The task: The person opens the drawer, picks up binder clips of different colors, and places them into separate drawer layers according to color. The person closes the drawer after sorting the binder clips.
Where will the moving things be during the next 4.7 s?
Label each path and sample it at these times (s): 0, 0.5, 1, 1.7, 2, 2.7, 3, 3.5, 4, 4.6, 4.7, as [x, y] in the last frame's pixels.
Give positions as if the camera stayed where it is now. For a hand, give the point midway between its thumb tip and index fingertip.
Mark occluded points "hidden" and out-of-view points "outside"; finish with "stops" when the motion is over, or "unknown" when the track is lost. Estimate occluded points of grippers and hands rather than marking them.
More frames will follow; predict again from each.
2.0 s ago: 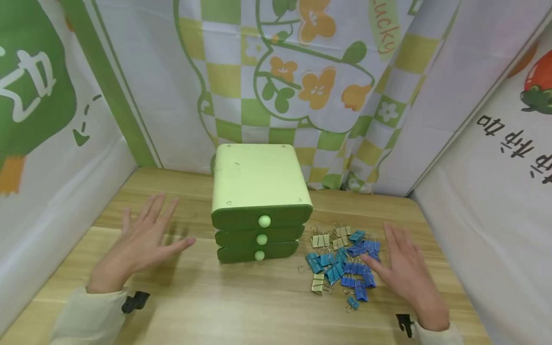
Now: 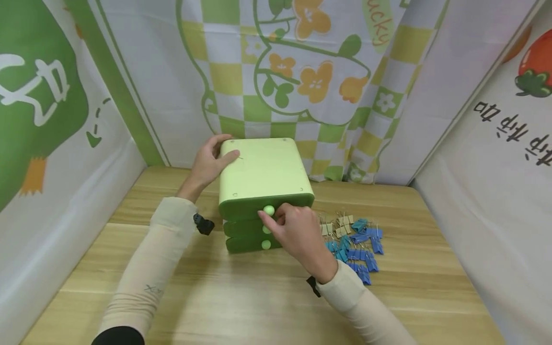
dark green drawer with round knob: [267, 203] [267, 202] [269, 206] [272, 218] stops
right hand: [261, 218] [261, 216] [264, 222] [271, 240] [273, 246] [273, 251] [284, 251] [320, 244] [327, 257] [319, 265] [318, 265]

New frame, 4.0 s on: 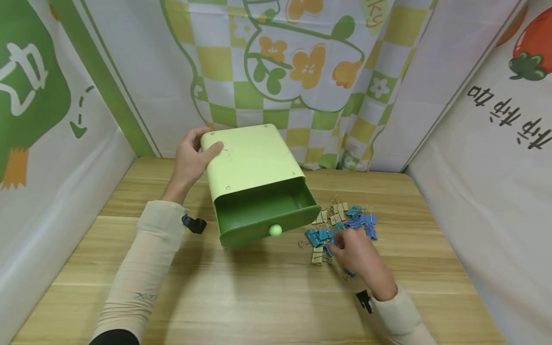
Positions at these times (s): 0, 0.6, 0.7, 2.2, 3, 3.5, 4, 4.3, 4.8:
yellow binder clip: [317, 255] [317, 256] [317, 256] [323, 214] [302, 187] [263, 203] [238, 216] [233, 220] [233, 222]
right hand: [321, 245] [314, 253] [312, 253] [319, 211] [299, 184] [259, 201] [234, 214] [229, 217] [239, 215]

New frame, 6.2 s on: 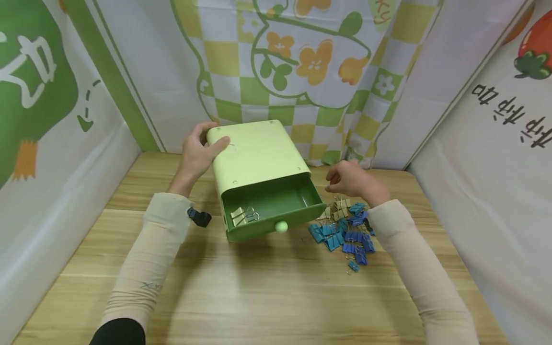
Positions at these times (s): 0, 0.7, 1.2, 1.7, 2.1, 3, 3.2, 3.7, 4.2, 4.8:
yellow binder clip: [326, 213] [326, 213] [325, 214] [323, 198] [321, 178] [313, 170] [305, 178] [276, 200] [257, 208] [250, 212]
right hand: [317, 185] [314, 198] [315, 201] [317, 191] [321, 171] [317, 159] [307, 165] [278, 186] [259, 196] [255, 199]

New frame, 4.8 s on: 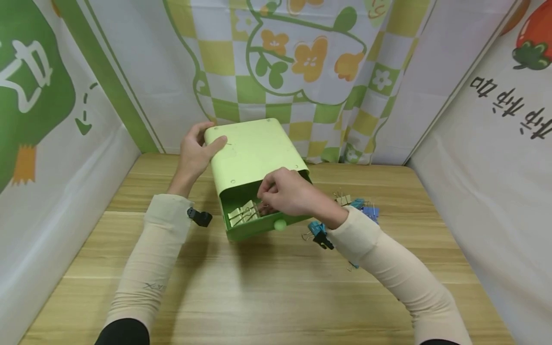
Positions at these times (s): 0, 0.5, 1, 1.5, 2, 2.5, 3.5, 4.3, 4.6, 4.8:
yellow binder clip: [341, 211] [341, 211] [341, 211] [341, 211] [341, 211] [342, 211] [333, 211] [325, 180] [326, 169] [325, 167]
right hand: [253, 197] [262, 192] [307, 160] [326, 175] [330, 193] [325, 204] [325, 200] [323, 172] [325, 160] [324, 159]

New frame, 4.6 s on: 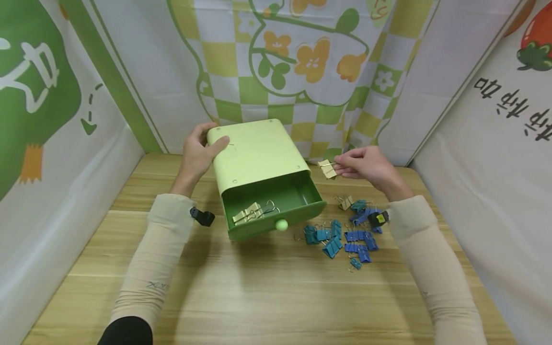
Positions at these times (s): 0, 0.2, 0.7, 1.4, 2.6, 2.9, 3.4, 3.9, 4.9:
yellow binder clip: [328, 170] [327, 168] [306, 183] [278, 200] [267, 209] stops
right hand: [327, 161] [326, 160] [307, 172] [278, 192] [272, 198] [286, 185] [313, 162] [325, 168] [335, 190]

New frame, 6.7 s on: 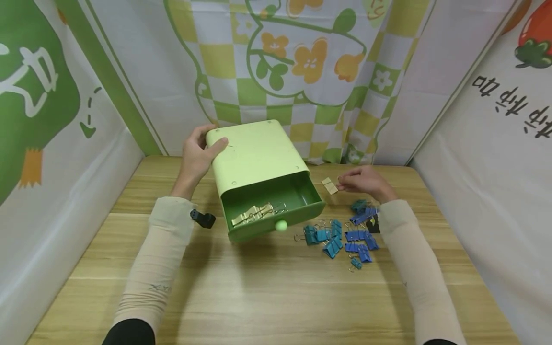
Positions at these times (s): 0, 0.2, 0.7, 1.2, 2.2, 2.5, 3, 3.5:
yellow binder clip: [329, 186] [328, 179] [321, 162] [311, 156] [284, 200] [282, 202] stops
right hand: [330, 179] [329, 174] [323, 159] [317, 151] [287, 191] [284, 194] [289, 186] [284, 205]

